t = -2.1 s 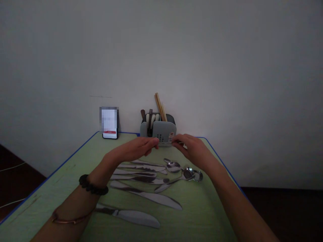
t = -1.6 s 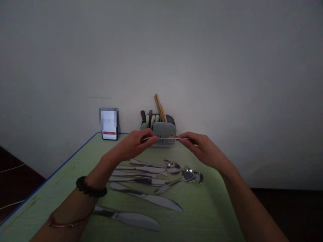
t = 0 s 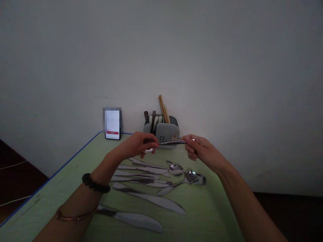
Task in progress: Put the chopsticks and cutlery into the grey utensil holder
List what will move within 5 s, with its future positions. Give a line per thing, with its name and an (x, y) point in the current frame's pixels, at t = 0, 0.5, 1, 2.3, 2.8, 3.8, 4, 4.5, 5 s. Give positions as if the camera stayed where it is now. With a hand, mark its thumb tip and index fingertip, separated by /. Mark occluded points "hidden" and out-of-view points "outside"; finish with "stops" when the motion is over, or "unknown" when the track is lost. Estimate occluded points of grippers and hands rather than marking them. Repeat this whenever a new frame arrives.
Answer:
small steel spoon: (173, 143) (168, 137) (165, 137) (160, 116) hidden hidden hidden hidden hidden
round-bowled steel spoon: (162, 169) (162, 169) (162, 169) (162, 169) (162, 169) hidden hidden hidden (167, 163)
broad steel table knife: (126, 217) (126, 217) (126, 217) (126, 217) (126, 217) (142, 194) (141, 193) (138, 191) (139, 191)
steel table knife: (148, 197) (148, 197) (148, 197) (148, 197) (148, 197) (163, 190) (163, 189) (159, 184) (162, 185)
steel table knife: (142, 181) (142, 181) (142, 181) (142, 181) (142, 181) hidden hidden (145, 177) (148, 176)
left hand: (159, 145)/(157, 147) (149, 145)/(145, 151) (147, 145)/(142, 153) (148, 137)/(152, 123) (148, 139)/(152, 124) (154, 176)/(155, 161) (154, 177)/(154, 159) (147, 165)/(148, 152) (149, 168)/(147, 154)
right hand: (183, 137)/(180, 143) (185, 129)/(178, 133) (184, 130)/(179, 133) (159, 114)/(160, 112) (160, 122)/(160, 122) (170, 171)/(170, 168) (172, 169)/(168, 166) (173, 167)/(171, 159) (183, 162)/(179, 153)

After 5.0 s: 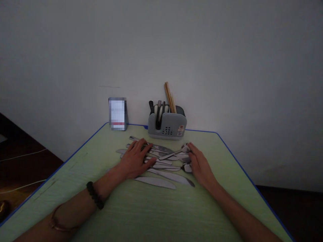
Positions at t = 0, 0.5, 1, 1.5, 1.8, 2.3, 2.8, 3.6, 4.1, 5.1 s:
steel spoon: hidden hidden hidden hidden hidden (175, 168) (175, 170) (174, 168) (175, 168) (177, 150)
round-bowled steel spoon: (173, 154) (172, 154) (173, 154) (172, 158) (171, 154) (169, 145) stops
broad steel table knife: (145, 179) (146, 182) (146, 182) (146, 182) (146, 182) (147, 188) (146, 193) stops
left hand: (155, 158)/(153, 144) (156, 160)/(159, 152) (154, 159)/(160, 152) (156, 160)/(159, 156) (156, 159)/(159, 151) (158, 166)/(165, 155) (159, 170)/(166, 154) (157, 161)/(160, 151) (148, 149)/(151, 150) (155, 155)/(158, 154)
right hand: (190, 153)/(186, 144) (193, 154)/(187, 147) (192, 156)/(185, 147) (184, 158)/(180, 150) (189, 152)/(185, 147) (186, 158)/(180, 151) (186, 155)/(180, 148) (185, 157)/(182, 149) (190, 152)/(186, 146) (172, 168)/(165, 166)

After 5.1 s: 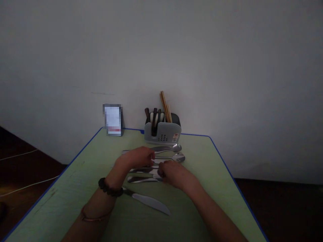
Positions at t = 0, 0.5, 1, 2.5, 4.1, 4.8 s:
steel spoon: (171, 159) (171, 150) (175, 142) (176, 149) (178, 150) (172, 144)
left hand: (151, 163)/(153, 161) (160, 162)/(161, 160) (164, 144)/(156, 157) (147, 160)/(153, 152) (156, 161)/(160, 152) (162, 147)/(160, 152)
right hand: (166, 175)/(160, 173) (177, 146)/(178, 146) (184, 134)/(181, 142) (182, 145)/(184, 154) (184, 146)/(185, 154) (181, 143)/(178, 148)

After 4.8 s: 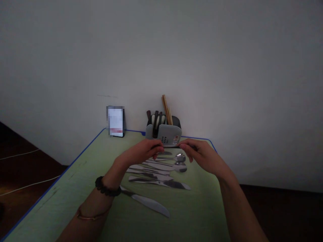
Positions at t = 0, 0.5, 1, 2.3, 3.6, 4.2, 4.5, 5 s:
steel spoon: (173, 147) (175, 117) (156, 120) (151, 120) hidden hidden hidden hidden
broad steel table knife: (141, 200) (141, 200) (141, 200) (141, 200) (149, 196) (149, 195) (146, 194) (146, 194)
steel table knife: hidden (144, 169) hidden hidden hidden (153, 164) (157, 157) (156, 157)
left hand: (163, 148)/(161, 154) (148, 135)/(146, 141) (149, 137)/(148, 127) (148, 140)/(146, 126) (153, 177)/(157, 166) (152, 162)/(155, 155) (157, 159)/(158, 158) (153, 160)/(153, 160)
right hand: (181, 145)/(178, 150) (184, 116)/(183, 119) (155, 116)/(157, 120) (150, 114)/(151, 115) (177, 169)/(176, 165) (180, 166)/(178, 155) (184, 164)/(182, 154) (182, 164)/(184, 155)

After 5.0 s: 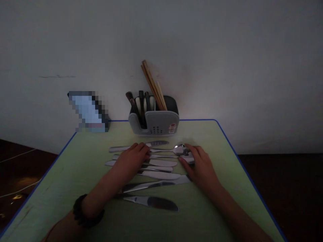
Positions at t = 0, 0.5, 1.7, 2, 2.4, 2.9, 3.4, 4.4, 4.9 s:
round-bowled steel spoon: (166, 150) (166, 151) (162, 160) (157, 157) (159, 153) (160, 153) (162, 153) (162, 155) (166, 142)
steel spoon: (169, 157) (169, 166) (164, 191) (151, 211) (150, 201) (148, 198) (154, 218) stops
steel table knife: (143, 163) (136, 185) stops
left hand: (147, 155)/(148, 155) (143, 155)/(147, 153) (146, 154)/(151, 148) (139, 146)/(144, 140) (138, 146)/(139, 145) (132, 156)/(135, 155) (142, 154)/(142, 149) (144, 154)/(144, 152) (144, 135)/(148, 137)
right hand: (182, 158)/(185, 146) (182, 158)/(184, 146) (191, 156)/(185, 158) (181, 165)/(182, 158) (186, 157)/(184, 152) (179, 162)/(176, 149) (180, 161)/(177, 149) (180, 160)/(178, 146) (181, 147)/(177, 148)

